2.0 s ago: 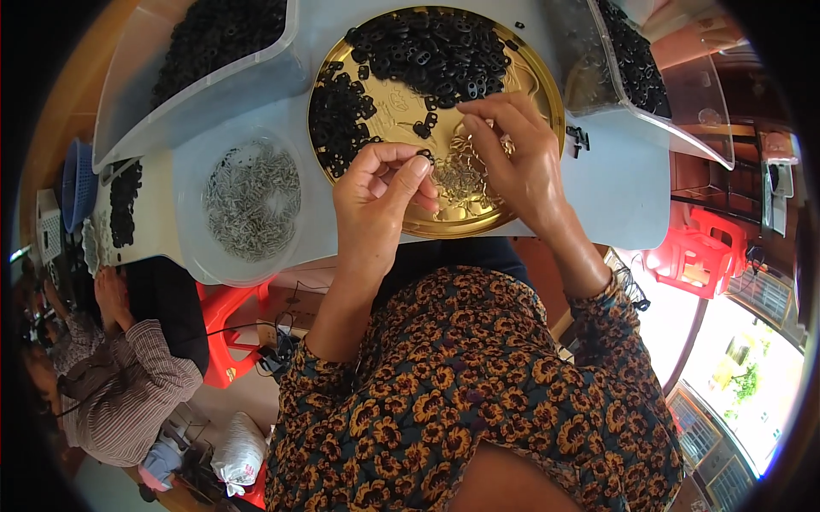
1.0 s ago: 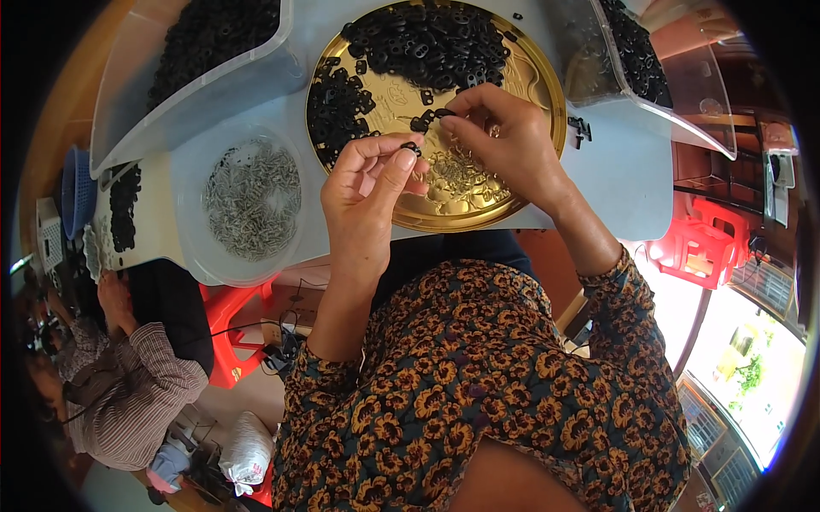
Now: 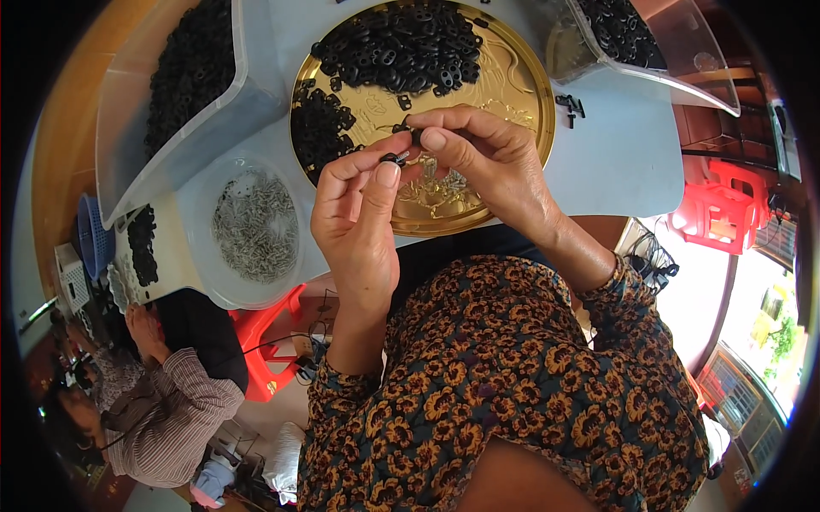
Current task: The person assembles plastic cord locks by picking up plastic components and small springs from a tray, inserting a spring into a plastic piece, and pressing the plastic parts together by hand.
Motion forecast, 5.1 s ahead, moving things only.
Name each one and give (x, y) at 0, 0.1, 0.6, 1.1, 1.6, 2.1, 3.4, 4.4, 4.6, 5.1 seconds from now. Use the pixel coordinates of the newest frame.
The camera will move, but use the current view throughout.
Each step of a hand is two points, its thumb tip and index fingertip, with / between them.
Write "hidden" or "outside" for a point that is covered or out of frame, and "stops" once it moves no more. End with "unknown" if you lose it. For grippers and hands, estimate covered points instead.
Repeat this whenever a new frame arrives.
small black plastic cord lock plunger: (391, 160) (394, 160) (394, 152) (404, 152) (407, 152) (410, 151) (633, 25) hidden hidden hidden
black oval cord lock housing: (418, 136) (419, 141) (420, 137) (422, 136) (415, 143) (414, 146) (637, 24) hidden hidden hidden
left hand: (385, 169)/(382, 149) (390, 168)/(387, 149) (388, 165)/(385, 146) (400, 158)/(395, 149) (403, 158)/(401, 151) (408, 158)/(403, 150) (374, 168)/(375, 136) (348, 168)/(353, 151) (356, 161)/(358, 145) (391, 152)/(386, 133)
right hand: (430, 136)/(416, 115) (431, 138)/(416, 123) (443, 137)/(425, 122) (439, 138)/(426, 118) (435, 142)/(423, 122) (432, 147)/(420, 129) (658, 47)/(663, 16) (410, 138)/(411, 126) (408, 128)/(405, 117) (409, 147)/(403, 136)

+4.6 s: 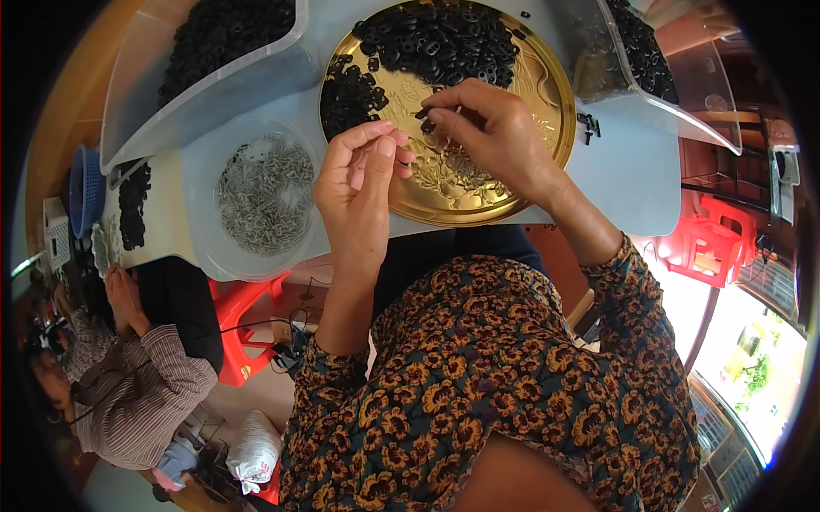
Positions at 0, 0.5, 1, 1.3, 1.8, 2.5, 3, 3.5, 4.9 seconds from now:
small black plastic cord lock plunger: (427, 125) (428, 126) (441, 145) (422, 175) (412, 173) (413, 173) (416, 171) (420, 169) (435, 147)
left hand: (386, 140)/(389, 125) (423, 136)/(419, 118) (429, 148)/(429, 140) (419, 179)/(422, 170) (404, 179)/(413, 168) (402, 177)/(410, 166) (407, 176)/(413, 167) (412, 173)/(415, 162) (429, 150)/(427, 142)
right hand: (437, 119)/(436, 108) (441, 134)/(433, 124) (452, 153)/(449, 134) (496, 172)/(496, 153) (530, 164)/(529, 154) (496, 161)/(498, 152) (499, 138)/(503, 133) (487, 133)/(487, 124) (460, 144)/(450, 129)

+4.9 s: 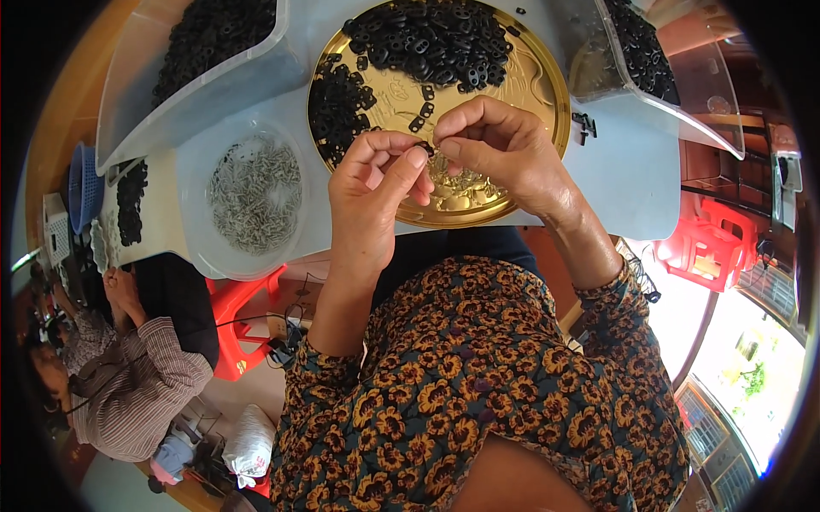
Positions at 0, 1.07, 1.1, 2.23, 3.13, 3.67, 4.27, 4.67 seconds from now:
small black plastic cord lock plunger: (424, 148) (428, 150) (428, 150) (436, 138) (440, 145) (444, 146) (424, 143) (422, 142)
left hand: (418, 151)/(417, 143) (424, 154)/(422, 145) (424, 154)/(422, 146) (432, 145)/(430, 137) (438, 150)/(434, 142) (440, 149)/(435, 141) (421, 146)/(417, 137) (419, 147)/(416, 136)
right hand: (451, 145)/(441, 129) (448, 146)/(443, 127) (448, 145)/(442, 126) (452, 139)/(443, 113) (455, 147)/(451, 112) (457, 145)/(453, 114) (474, 85)/(478, 74) (485, 89)/(483, 76)

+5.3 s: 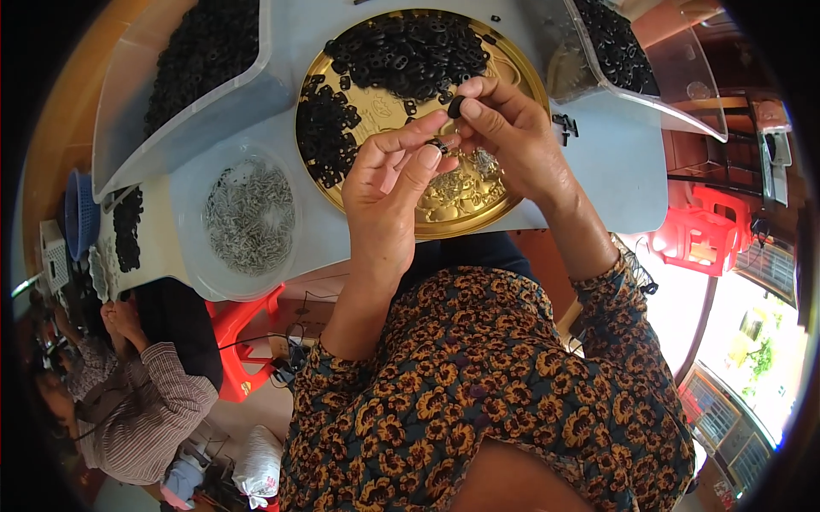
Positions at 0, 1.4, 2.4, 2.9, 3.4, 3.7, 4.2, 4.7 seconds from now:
small black plastic cord lock plunger: (437, 146) (423, 149) (426, 154) (420, 151) (414, 149) (419, 149) stops
black oval cord lock housing: (456, 106) (440, 126) (440, 141) (430, 142) (439, 131) (446, 131) (457, 125) (465, 116)
left hand: (427, 151)/(427, 128) (414, 154)/(412, 136) (418, 156)/(416, 141) (412, 154)/(415, 143) (406, 154)/(407, 142) (409, 154)/(412, 141) (412, 155)/(416, 134) (411, 147)/(414, 132)
right hand: (471, 102)/(458, 95) (456, 139)/(452, 111) (458, 133)/(433, 129) (449, 135)/(441, 126) (455, 138)/(448, 122) (451, 136)/(444, 117) (464, 133)/(462, 109) (478, 124)/(477, 106)

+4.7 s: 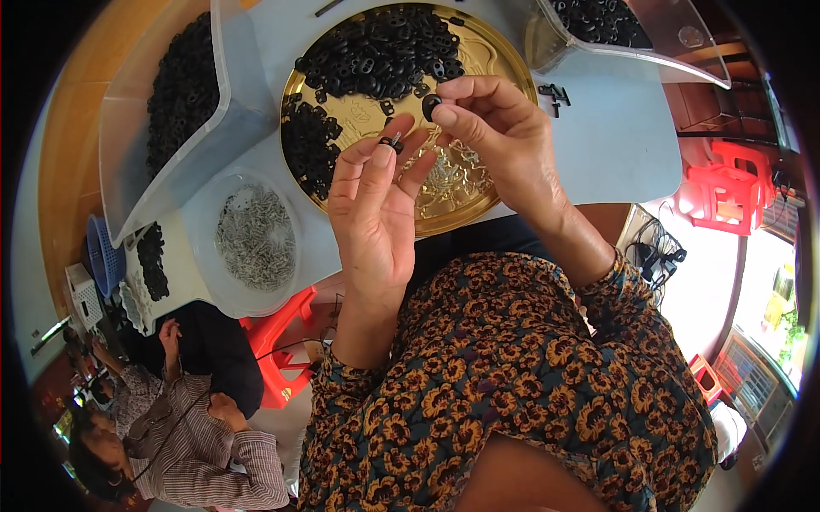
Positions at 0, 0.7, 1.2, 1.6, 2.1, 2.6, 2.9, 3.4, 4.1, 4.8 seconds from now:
small black plastic cord lock plunger: (391, 145) (407, 143) (407, 146) (405, 146) (408, 146) (410, 144) (405, 148) (399, 137) (399, 138) (393, 148)
black oval cord lock housing: (432, 108) (426, 127) (421, 133) (413, 140) (415, 138) (416, 136) (408, 141) (400, 129) (404, 131) (395, 140)
left hand: (381, 150)/(383, 135) (402, 151)/(394, 140) (399, 154)/(396, 143) (398, 154)/(394, 146) (401, 157)/(396, 146) (409, 152)/(401, 145) (402, 155)/(395, 150) (394, 145)/(389, 137) (395, 148)/(388, 138) (385, 167)/(375, 140)
right hand: (446, 112)/(443, 94) (452, 131)/(438, 115) (438, 141)/(433, 122) (431, 144)/(423, 129) (433, 143)/(428, 123) (429, 142)/(427, 126) (424, 145)/(420, 130) (422, 128)/(417, 114) (424, 136)/(419, 119) (420, 131)/(403, 101)

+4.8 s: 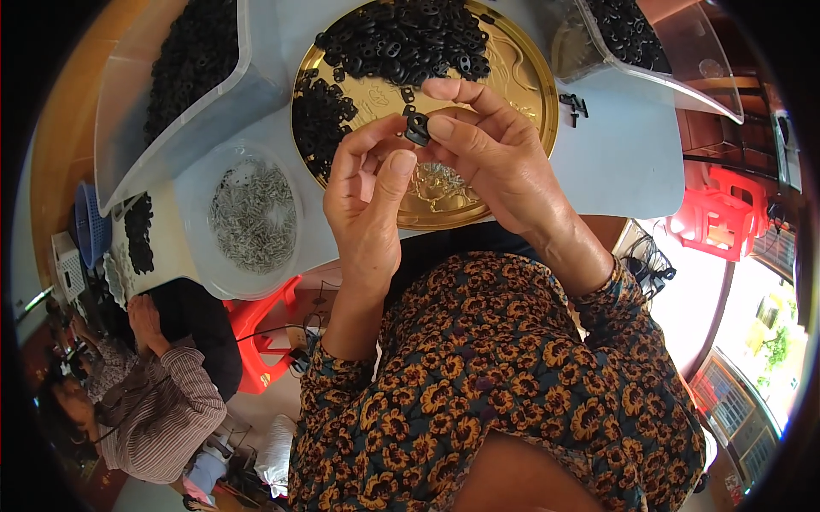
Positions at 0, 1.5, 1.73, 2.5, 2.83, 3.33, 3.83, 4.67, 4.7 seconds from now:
small black plastic cord lock plunger: (415, 134) (456, 135) (684, 21) hidden hidden hidden hidden hidden hidden
black oval cord lock housing: (418, 127) (460, 134) (685, 21) hidden hidden hidden hidden hidden hidden
small black plastic cord lock plunger: (458, 93) (458, 93) (458, 93) (458, 93) (464, 97) (442, 128) (429, 174) (396, 191) (395, 191)
left hand: (406, 153)/(397, 124) (382, 175)/(411, 121) (338, 174)/(366, 119) (338, 172)/(356, 139) (353, 162)/(374, 136) (425, 154)/(422, 129) (421, 183)/(415, 166) (391, 199)/(388, 178) (390, 199)/(387, 176)
right hand: (447, 120)/(430, 88) (484, 145)/(489, 66) (699, 46)/(708, 25) (468, 99)/(470, 89) (468, 102)/(472, 92) (449, 118)/(438, 104) (445, 178)/(436, 159) (518, 168)/(519, 158) (516, 171)/(517, 160)

